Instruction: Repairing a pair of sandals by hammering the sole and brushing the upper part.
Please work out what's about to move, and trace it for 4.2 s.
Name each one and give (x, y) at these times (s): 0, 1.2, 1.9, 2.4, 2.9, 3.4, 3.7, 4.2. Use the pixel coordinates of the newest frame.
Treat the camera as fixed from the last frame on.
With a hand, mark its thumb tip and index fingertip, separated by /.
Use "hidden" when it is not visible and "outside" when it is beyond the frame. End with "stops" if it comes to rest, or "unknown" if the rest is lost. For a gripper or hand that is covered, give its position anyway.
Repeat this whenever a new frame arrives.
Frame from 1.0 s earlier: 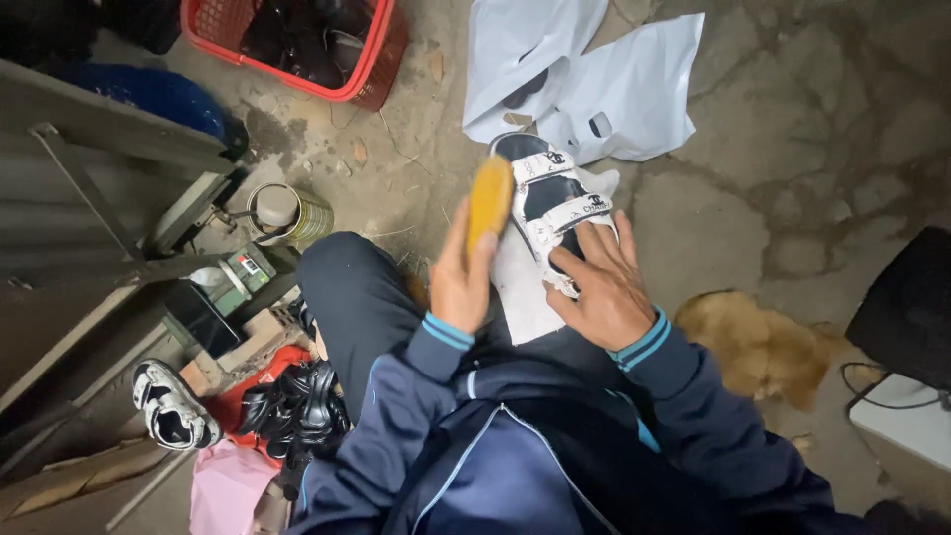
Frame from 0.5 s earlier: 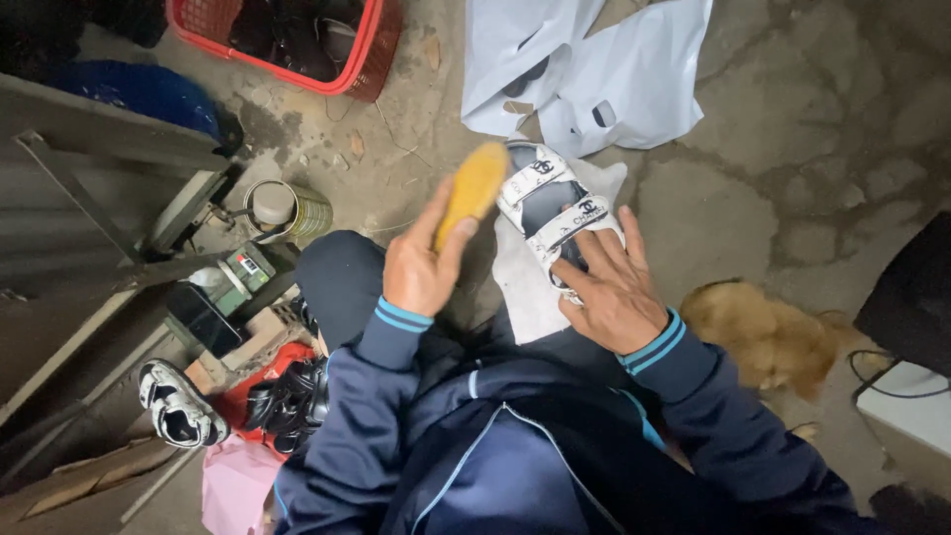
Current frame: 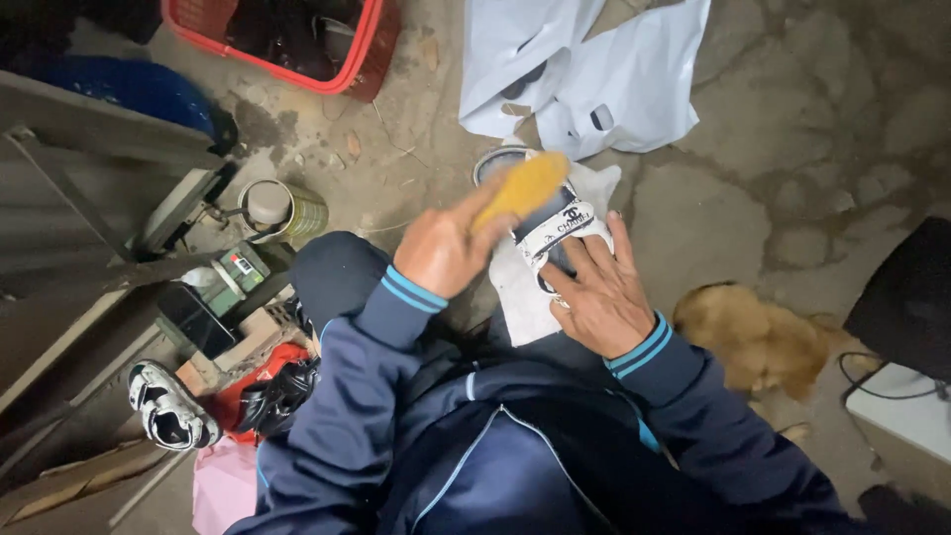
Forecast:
yellow wooden shoe brush: (522, 190) (516, 166) (517, 158) (471, 211) (565, 206) (455, 261) (554, 224) (493, 267)
left hand: (512, 224)/(507, 178) (511, 200)/(502, 148) (506, 189)/(499, 142) (471, 234)/(455, 194) (551, 239)/(547, 188) (451, 286)/(439, 236) (547, 257)/(538, 201) (489, 289)/(480, 240)
right hand: (555, 290)/(545, 272) (550, 292)/(545, 272) (558, 290)/(550, 274) (560, 288)/(550, 271) (547, 291)/(540, 275) (555, 289)/(551, 272) (545, 288)/(547, 272) (606, 285)/(609, 252)

